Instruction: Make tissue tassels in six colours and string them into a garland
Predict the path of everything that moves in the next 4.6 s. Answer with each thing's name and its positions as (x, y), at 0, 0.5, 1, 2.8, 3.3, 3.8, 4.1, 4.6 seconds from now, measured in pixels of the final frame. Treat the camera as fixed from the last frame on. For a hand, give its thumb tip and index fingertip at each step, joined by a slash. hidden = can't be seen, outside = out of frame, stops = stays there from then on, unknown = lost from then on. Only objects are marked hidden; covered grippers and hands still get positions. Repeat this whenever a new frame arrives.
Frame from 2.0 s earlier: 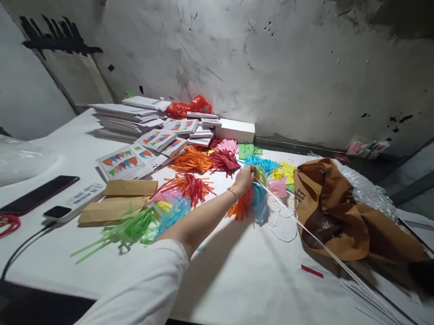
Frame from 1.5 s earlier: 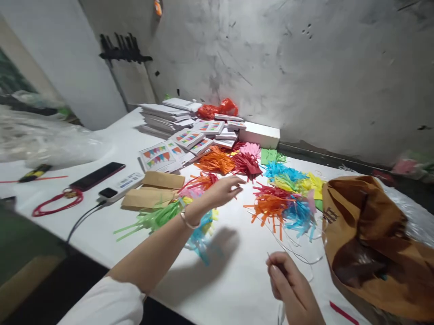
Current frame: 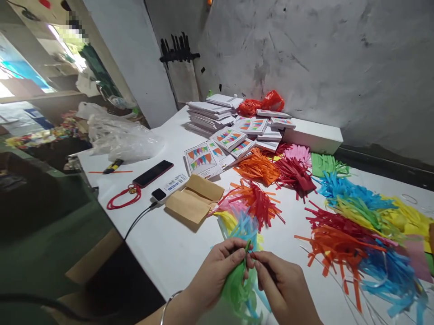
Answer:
green tissue tassel: (239, 287) (238, 271) (240, 275) (242, 279) (246, 297) stops
yellow tissue tassel: (227, 220) (227, 220) (227, 220) (227, 220) (223, 218) (238, 259) (251, 279) (249, 301)
needle with white string: (251, 255) (254, 252) (251, 252) (251, 255) (296, 262) (276, 258) (263, 256) (261, 255)
left hand: (248, 250)/(250, 252) (246, 249)/(239, 243) (248, 254)/(241, 248) (241, 265)/(251, 270) (231, 239)/(241, 230) (234, 267)/(250, 268) (255, 288)/(263, 269) (248, 258)/(251, 253)
right hand: (255, 264)/(246, 265) (258, 264)/(250, 264) (256, 263)/(250, 266) (248, 255)/(248, 265) (314, 232)/(307, 236) (271, 263)/(267, 274) (266, 260)/(259, 266) (264, 265)/(259, 271)

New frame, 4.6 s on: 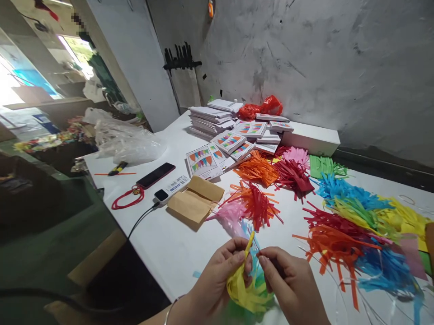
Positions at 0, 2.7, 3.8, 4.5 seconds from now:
yellow tissue tassel: (245, 289) (324, 283) stops
pink tissue tassel: (231, 215) (244, 241) (245, 290) (240, 289)
needle with white string: (258, 249) (294, 238) (259, 249) (258, 248)
left hand: (245, 251)/(249, 248) (236, 241)/(250, 237) (253, 249)/(248, 250) (250, 245)/(247, 251)
right hand: (260, 258)/(256, 265) (296, 245)/(289, 250) (262, 257)/(257, 263) (263, 257)/(260, 266)

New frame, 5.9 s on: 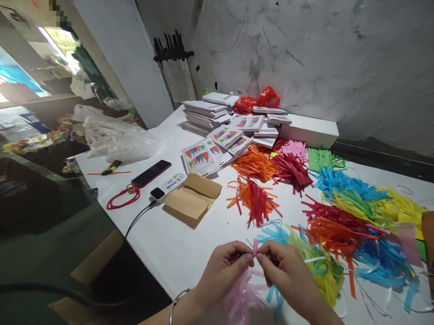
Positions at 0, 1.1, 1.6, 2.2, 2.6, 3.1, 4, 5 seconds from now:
pink tissue tassel: (242, 293) (237, 295) (236, 296) (233, 293) (233, 294) (230, 301) outside outside
light blue tissue tassel: (276, 237) (276, 237) (276, 237) (276, 237) (276, 237) (276, 237) (284, 247) (234, 245)
needle with white string: (252, 250) (250, 245) (255, 243) (249, 241) (246, 248) (252, 243) (270, 268) hidden
left hand: (254, 255)/(254, 257) (250, 262)/(253, 269) (245, 266)/(263, 267) (244, 253)/(249, 254) (249, 261)/(251, 264) (247, 265)/(254, 265) (269, 249)/(274, 252) (255, 184)/(252, 181)
right hand: (257, 253)/(258, 266) (251, 262)/(244, 253) (256, 247)/(251, 259) (253, 258)/(246, 232) (255, 276)/(247, 229) (250, 265)/(247, 256) (275, 274)/(279, 295) unknown

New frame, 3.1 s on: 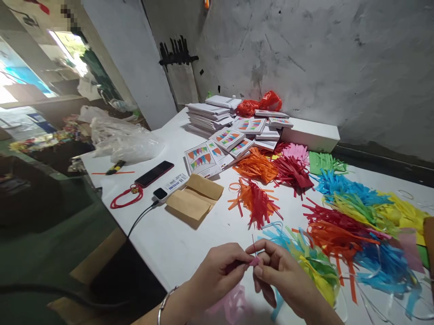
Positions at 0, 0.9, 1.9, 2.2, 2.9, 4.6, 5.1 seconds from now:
pink tissue tassel: (232, 301) outside stops
red tissue tassel: (258, 204) (258, 204) (259, 206) (271, 209) outside (278, 317) outside
light blue tissue tassel: (280, 240) (285, 249) (236, 245) stops
needle with white string: (254, 244) (271, 270) hidden hidden (326, 301) (312, 279) (314, 284)
left hand: (248, 265)/(255, 266) (270, 250)/(275, 254) (256, 186)/(253, 183) (282, 194)/(281, 194) (330, 313)/(323, 314) (304, 294)/(313, 299) (244, 209)/(245, 215)
right hand: (252, 265)/(248, 257) (276, 275)/(280, 296) unknown

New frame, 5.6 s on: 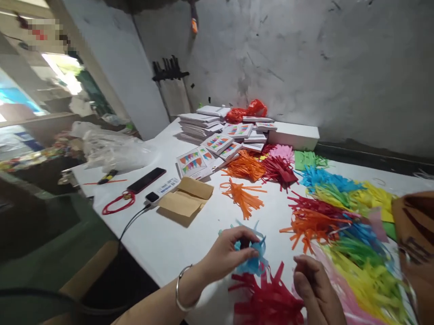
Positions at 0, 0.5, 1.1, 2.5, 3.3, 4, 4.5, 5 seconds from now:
light blue tissue tassel: (250, 255) (281, 280) (278, 266) (282, 263) (280, 256) (282, 255) (262, 261) (295, 275)
needle with white string: (290, 261) (292, 264) (287, 256) (288, 260) (280, 262) (286, 264) hidden hidden
left hand: (259, 249)/(257, 241) (288, 271)/(284, 264) (279, 258)/(276, 253) (271, 262)/(278, 262) (275, 265)/(280, 264) (280, 274)/(289, 275) (285, 296)/(291, 303) (241, 175)/(237, 172)

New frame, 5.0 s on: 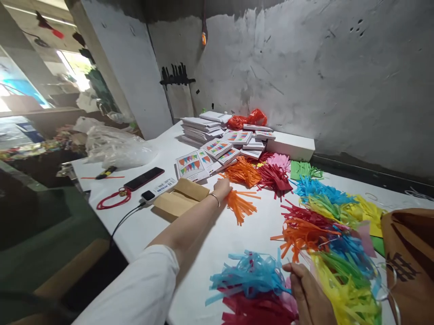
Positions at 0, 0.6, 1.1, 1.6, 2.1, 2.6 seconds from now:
orange tissue tassel: (237, 203) (257, 275) (255, 283) stops
needle with white string: hidden (279, 258) (283, 259) (282, 259) (281, 260) (280, 268)
left hand: (237, 181)/(234, 177) (277, 263)/(272, 256) (273, 257)/(273, 253) (273, 257)/(271, 254) (274, 258)/(271, 256) (276, 266)/(268, 261)
right hand: (294, 275)/(286, 268) (286, 279)/(279, 267) (290, 272)/(280, 268) (289, 272)/(279, 270) (288, 274)/(278, 270) (279, 270)/(275, 269)

